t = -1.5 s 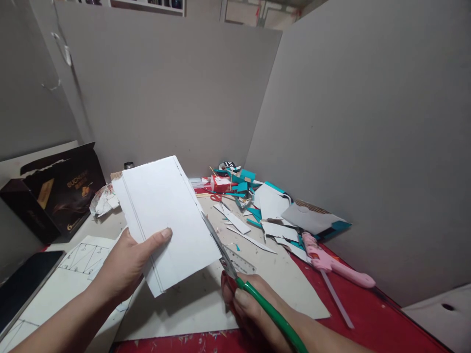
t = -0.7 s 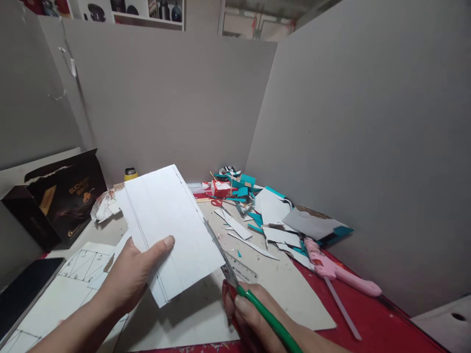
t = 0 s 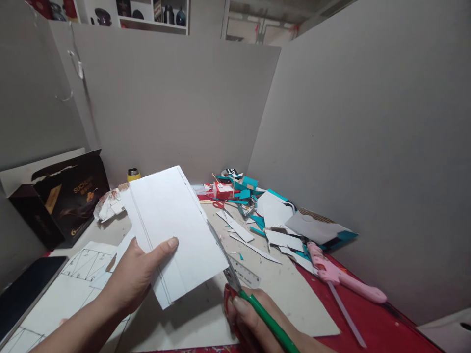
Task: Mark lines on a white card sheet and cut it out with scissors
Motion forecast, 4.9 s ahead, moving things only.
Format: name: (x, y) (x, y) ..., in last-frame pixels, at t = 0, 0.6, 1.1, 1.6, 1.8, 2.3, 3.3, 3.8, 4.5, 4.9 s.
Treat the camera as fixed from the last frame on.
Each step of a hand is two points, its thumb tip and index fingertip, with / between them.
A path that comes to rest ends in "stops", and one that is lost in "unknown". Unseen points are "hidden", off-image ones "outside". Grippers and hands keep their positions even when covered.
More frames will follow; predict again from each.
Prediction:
white card sheet with drawn lines: (173, 234) (175, 234) (180, 240) (180, 239) (183, 245) (184, 246) (187, 247) (185, 259) (187, 262) (187, 263)
large green-handled scissors: (238, 288) (242, 291) (241, 287) (241, 288) (240, 285) (243, 286) (248, 287) stops
left hand: (178, 235)/(165, 217) (181, 235)/(167, 217) (182, 242)/(169, 221) (183, 242)/(169, 220) (185, 246)/(178, 229) (186, 247)/(177, 227) (184, 245)/(181, 225) (179, 238)/(167, 219) (181, 239)/(169, 220) (182, 240)/(169, 221)
right hand: (238, 296)/(245, 324) (245, 299)/(245, 323) (239, 291)/(241, 323) (237, 292)/(243, 326) (237, 291)/(238, 325) (235, 290)/(239, 327) (235, 292)/(230, 315) (231, 295)/(227, 315) (234, 303)/(219, 315) (230, 314)/(218, 328)

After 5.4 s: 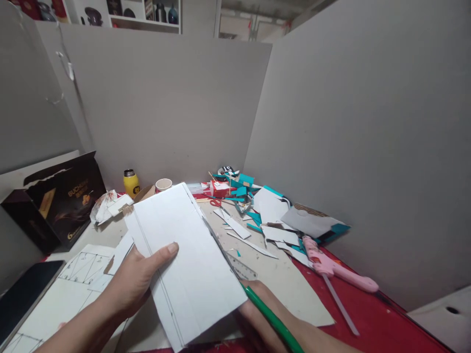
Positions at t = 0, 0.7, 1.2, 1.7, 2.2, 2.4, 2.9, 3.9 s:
white card sheet with drawn lines: (185, 263) (185, 264) (192, 269) (192, 271) (196, 275) (196, 276) (202, 280) (205, 284)
left hand: (177, 243)/(167, 222) (178, 242)/(172, 226) (181, 249)/(182, 237) (181, 247)/(184, 235) (185, 253)/(188, 240) (185, 254)/(188, 241) (189, 259)/(190, 245) (194, 265)/(188, 244)
right hand: (231, 304)/(212, 316) (227, 301)/(217, 322) (218, 298)/(213, 318) (218, 298)/(217, 324) (218, 307)/(210, 303) (219, 312)/(209, 302) (220, 316)/(212, 303) (219, 284)/(208, 291)

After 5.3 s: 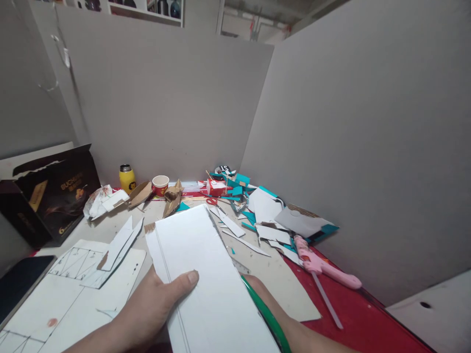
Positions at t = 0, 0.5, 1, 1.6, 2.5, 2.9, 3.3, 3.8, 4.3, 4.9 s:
white card sheet with drawn lines: (207, 285) (208, 289) (208, 294) (211, 295) (219, 333) (202, 315) (198, 304) (200, 294) (215, 245) (182, 245)
large green-handled scissors: (242, 277) (242, 274) (246, 247) (247, 252) (229, 272) (237, 254) (237, 254) (233, 268) (255, 240) (242, 250)
left hand: (196, 269)/(201, 257) (202, 275)/(206, 258) (207, 287)/(205, 259) (209, 278)/(205, 259) (201, 269)/(204, 272) (190, 257)/(189, 260) (184, 242)/(177, 246) (180, 238)/(176, 238) (188, 223)/(197, 231) (177, 232)/(161, 221)
right hand: (219, 280)/(214, 293) (218, 275)/(206, 281) (232, 247)/(241, 282) (227, 263)/(234, 270) (224, 300)/(234, 297) (229, 264)/(245, 280) (231, 262)/(236, 275) (230, 292)/(230, 284) (238, 251)/(243, 252) (236, 253)/(234, 268)

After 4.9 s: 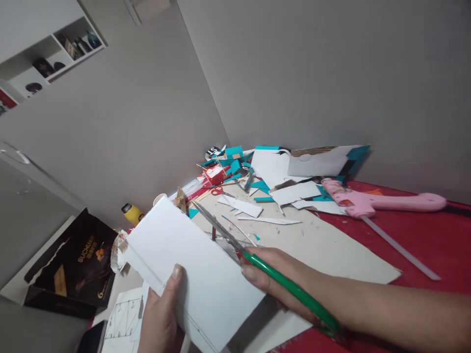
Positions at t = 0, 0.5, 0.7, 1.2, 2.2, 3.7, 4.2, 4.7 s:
white card sheet with drawn lines: (194, 271) (192, 270) (193, 271) (195, 274) (197, 277) (202, 281) stops
large green-handled scissors: (247, 255) (245, 266) (246, 267) (248, 269) (246, 268) hidden (248, 271) (249, 272)
right hand: (236, 267)/(250, 279) (237, 284)/(252, 290) (239, 286)/(258, 292) (238, 289)/(251, 297) (240, 289)/(244, 300) unknown

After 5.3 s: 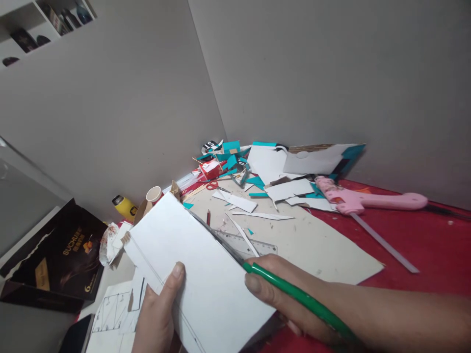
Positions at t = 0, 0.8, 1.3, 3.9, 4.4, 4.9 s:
white card sheet with drawn lines: (197, 275) (206, 275) (212, 277) hidden hidden (211, 279)
large green-handled scissors: (246, 266) (252, 271) hidden hidden (247, 261) (246, 245)
left hand: (176, 260)/(165, 250) (176, 265)/(169, 254) (181, 267)/(175, 257) unknown
right hand: (245, 273)/(261, 307) (235, 316)/(251, 327) unknown

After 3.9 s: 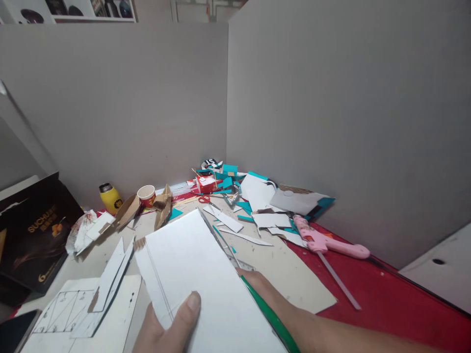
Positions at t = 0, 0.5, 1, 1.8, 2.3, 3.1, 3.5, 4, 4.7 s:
white card sheet with drawn lines: hidden hidden (198, 284) (182, 274) (166, 249) (147, 240) (147, 240) (151, 245) (157, 248)
large green-handled scissors: hidden (243, 270) (238, 257) (247, 268) (244, 261) (234, 279) stops

